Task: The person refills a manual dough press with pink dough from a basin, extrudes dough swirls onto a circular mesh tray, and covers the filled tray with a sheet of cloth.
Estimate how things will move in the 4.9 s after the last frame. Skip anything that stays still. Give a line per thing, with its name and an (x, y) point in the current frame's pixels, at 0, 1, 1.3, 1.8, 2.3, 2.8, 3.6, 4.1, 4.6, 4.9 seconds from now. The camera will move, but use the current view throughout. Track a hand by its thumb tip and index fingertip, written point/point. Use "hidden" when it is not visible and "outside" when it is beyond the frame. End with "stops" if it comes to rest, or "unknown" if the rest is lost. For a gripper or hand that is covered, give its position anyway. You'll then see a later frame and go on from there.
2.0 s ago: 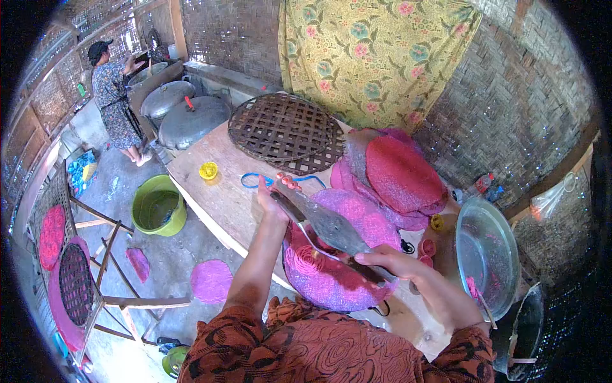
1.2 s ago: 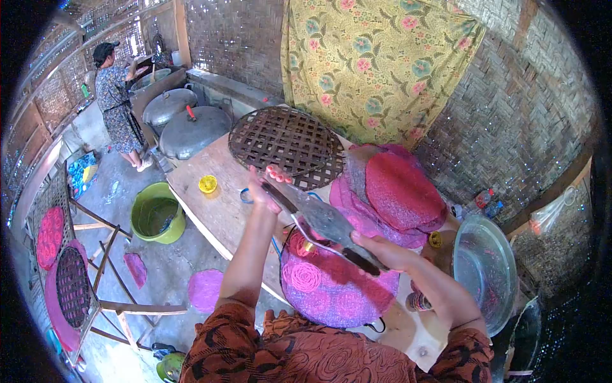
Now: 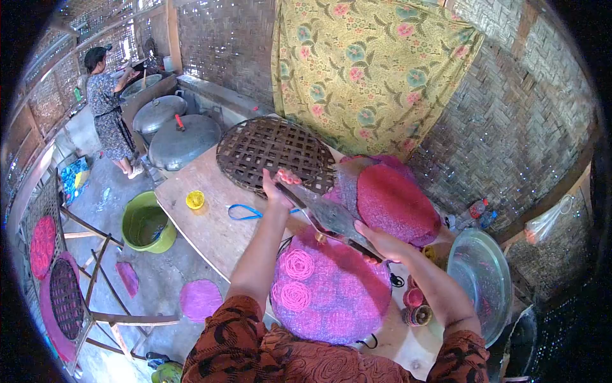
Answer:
dough press barrel with handles and brass nozzle: (323, 231) (315, 228) (316, 224) (368, 297) (409, 272) (416, 210) (423, 190) (437, 180) (435, 217) (425, 200)
dough press plunger with flat handle: (333, 216) (322, 214) (329, 203) (363, 275) (483, 290) (480, 247) (408, 209) (408, 226) (367, 198) (349, 204)
long dough-coated spatula: (473, 333) (473, 333) (473, 333) (473, 333) (473, 333) (473, 333) (500, 288) (468, 186) (468, 242) (495, 237)
left hand: (263, 168)/(279, 175) (257, 167)/(271, 177) (243, 151)/(279, 154) (362, 320)/(367, 325) (411, 301)/(414, 290) (437, 224)/(441, 204) (429, 200)/(428, 189) (451, 193)/(450, 179) (443, 225)/(448, 198) (436, 217)/(431, 195)
right hand: (358, 226)/(356, 250) (348, 221)/(356, 248) (371, 212)/(365, 242) (404, 260)/(396, 255) (484, 237)/(502, 211) (510, 271)/(504, 265) (516, 306)/(511, 299) (461, 252)/(478, 224) (486, 276)/(486, 251) (521, 284)/(526, 254)

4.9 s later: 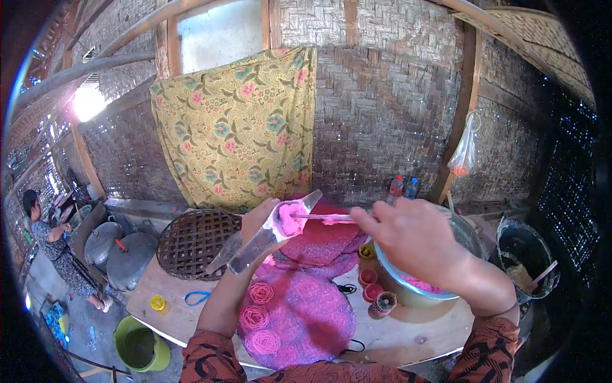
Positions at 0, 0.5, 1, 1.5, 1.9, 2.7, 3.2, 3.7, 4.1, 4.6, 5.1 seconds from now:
dough press barrel with handles and brass nozzle: (284, 222) (283, 236) (306, 249) (321, 244) (331, 245) (267, 254) (290, 322) (303, 332) (313, 351) (306, 340) (291, 337)
dough press plunger with flat handle: (228, 254) (268, 269) (241, 267) (262, 277) (279, 285) (353, 323) (379, 282) (342, 301) (335, 316) (327, 308) (293, 313)
long dough-coated spatula: (330, 218) (327, 235) (351, 245) (352, 220) (364, 241) (446, 280) stops
left hand: (300, 229)/(287, 216) (305, 240)/(294, 226) (307, 241)/(304, 231) (345, 247)/(334, 232) (337, 244)/(322, 224) (282, 263)/(282, 262) (314, 318)/(298, 304) (335, 342)/(318, 327) (347, 361)/(342, 351) (233, 269)/(267, 257) (220, 293)/(234, 290)
right hand: (387, 235)/(366, 212) (389, 251)/(375, 230) (410, 255)/(395, 238) (406, 267)/(394, 240) (407, 273)/(400, 250) (411, 299)/(385, 298) (401, 280)/(374, 306) (367, 338)/(361, 286) (389, 338)/(362, 332) (375, 311)/(345, 349) (329, 324)/(334, 339)

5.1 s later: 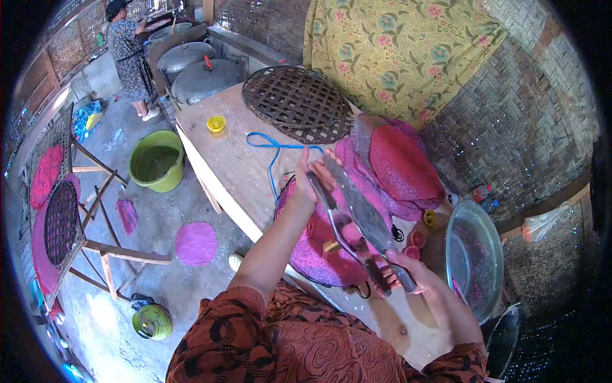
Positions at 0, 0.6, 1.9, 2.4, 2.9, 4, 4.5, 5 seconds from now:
dough press barrel with handles and brass nozzle: (342, 237) (330, 241) (373, 244) (369, 238) (393, 234) (372, 214) (342, 214) (340, 217)
dough press plunger with flat handle: (365, 215) (355, 224) (392, 235) (386, 234) (408, 226) (387, 205) (354, 202) (351, 207)
left hand: (306, 146)/(326, 153) (288, 139)/(308, 149) (337, 152)/(355, 167) (344, 150)/(357, 168) (365, 145)/(374, 161) (334, 120)/(349, 138) (290, 131)/(304, 142) (287, 139)/(300, 152)
right hand: (389, 251)/(371, 270) (378, 262)/(361, 275) (414, 264)/(401, 284) (403, 266)/(391, 279) (428, 247)/(418, 273) (408, 228)/(395, 249) (384, 214)/(377, 235) (383, 219)/(380, 240)

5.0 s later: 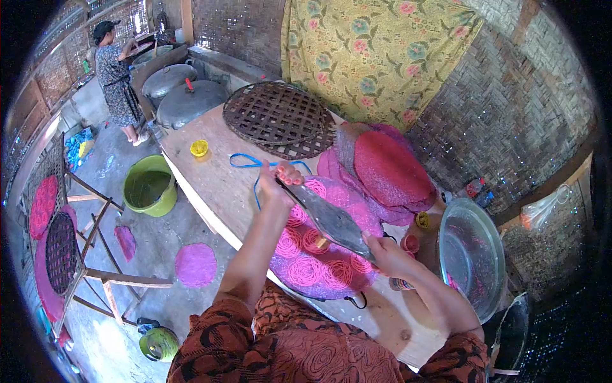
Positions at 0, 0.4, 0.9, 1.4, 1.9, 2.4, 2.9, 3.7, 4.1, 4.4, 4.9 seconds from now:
dough press barrel with handles and brass nozzle: (323, 234) (311, 224) (329, 252) (410, 253) (384, 201) (456, 145) (459, 211) (462, 213) (486, 191) (468, 217) (489, 192)
dough press plunger with flat handle: (334, 222) (320, 215) (350, 233) (440, 306) (514, 267) (448, 245) (434, 273) (437, 273) (461, 212) (435, 156) (452, 137)
long dough-coated spatula: (453, 285) (453, 285) (453, 285) (453, 285) (453, 285) (461, 289) (460, 290) (472, 304) (508, 275) (501, 256) (526, 246)
left hand: (265, 159)/(278, 172) (254, 154)/(266, 167) (351, 263)/(359, 243) (393, 302)/(405, 290) (399, 227)/(402, 209) (461, 159)/(462, 165) (463, 219)/(457, 226) (465, 218)/(458, 225) (486, 206)/(491, 196) (466, 212)/(478, 196) (493, 187)/(497, 172)
right hand: (366, 232)/(367, 252) (346, 227)/(347, 240) (403, 239)/(409, 248) (426, 344)/(436, 313) (562, 280)/(565, 274) (469, 301)/(470, 299) (471, 301)/(469, 299) (487, 310)/(482, 303) (523, 305)/(511, 296) (508, 287)/(498, 280) (530, 270)/(520, 275)

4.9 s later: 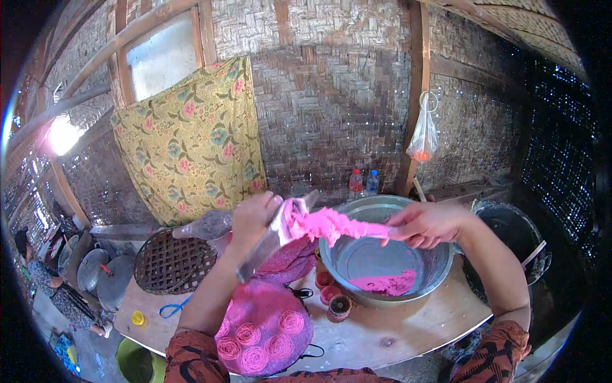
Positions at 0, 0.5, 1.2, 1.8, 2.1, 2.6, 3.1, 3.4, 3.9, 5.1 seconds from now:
dough press barrel with handles and brass nozzle: (285, 223) (300, 231) (296, 236) (279, 222) (285, 234) (289, 248) (273, 239) (286, 240) (287, 239) (207, 227)
dough press plunger with flat handle: (208, 226) (237, 259) (224, 267) (271, 267) (232, 266) (224, 269) (217, 274) (224, 277) hidden (277, 296)
long dough-coated spatula: (356, 229) (351, 245) (342, 233) (333, 242) (329, 247) (325, 257) (328, 251) (327, 245) (326, 206) (417, 279)
left hand: (286, 215)/(279, 202) (318, 239)/(313, 231) (310, 240)/(303, 236) (297, 225)/(291, 214) (299, 231)/(291, 227) (303, 250)/(295, 244) (289, 241)/(283, 228) (303, 245)/(298, 240) (306, 242)/(300, 238) (218, 233)/(223, 231)
right hand: (392, 235)/(388, 247) (392, 258)/(376, 245) (388, 241)/(380, 229) (354, 271)/(352, 256) (352, 269)/(348, 258) (367, 266)/(355, 252) (378, 264)/(368, 250) (372, 252)/(361, 240) (360, 252)/(355, 227) (331, 288)/(305, 283)

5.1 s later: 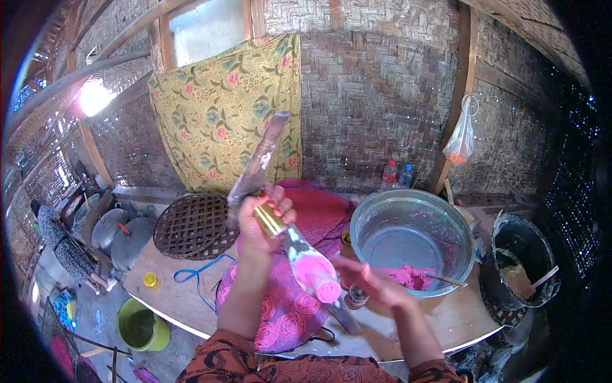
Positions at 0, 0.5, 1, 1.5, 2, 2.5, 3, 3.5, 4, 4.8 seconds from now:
dough press barrel with handles and brass nozzle: (251, 191) (281, 275) (293, 306) (292, 304) (275, 278) (260, 272) (265, 277) (247, 266) (232, 267) (236, 260)
dough press plunger with flat handle: (311, 270) (367, 265) (312, 284) (321, 276) (284, 253) (273, 251) (277, 258) (258, 248) (242, 250) (245, 246)
left hand: (261, 198)/(266, 197) (296, 275)/(289, 256) (315, 325)/(320, 308) (215, 223)/(261, 191) (235, 233)/(250, 224) (222, 227)/(235, 221) (225, 234)/(238, 230) (208, 222)/(219, 220) (194, 234)/(202, 230) (195, 221)/(205, 221)
right hand: (366, 269)/(337, 262) (361, 277)/(364, 238) (313, 321)/(320, 257) (359, 310)/(325, 325) (302, 263)/(299, 286) (291, 262)/(294, 278) (296, 272)/(300, 285) (277, 254)/(279, 275) (259, 255)/(271, 272) (265, 251)/(269, 268)

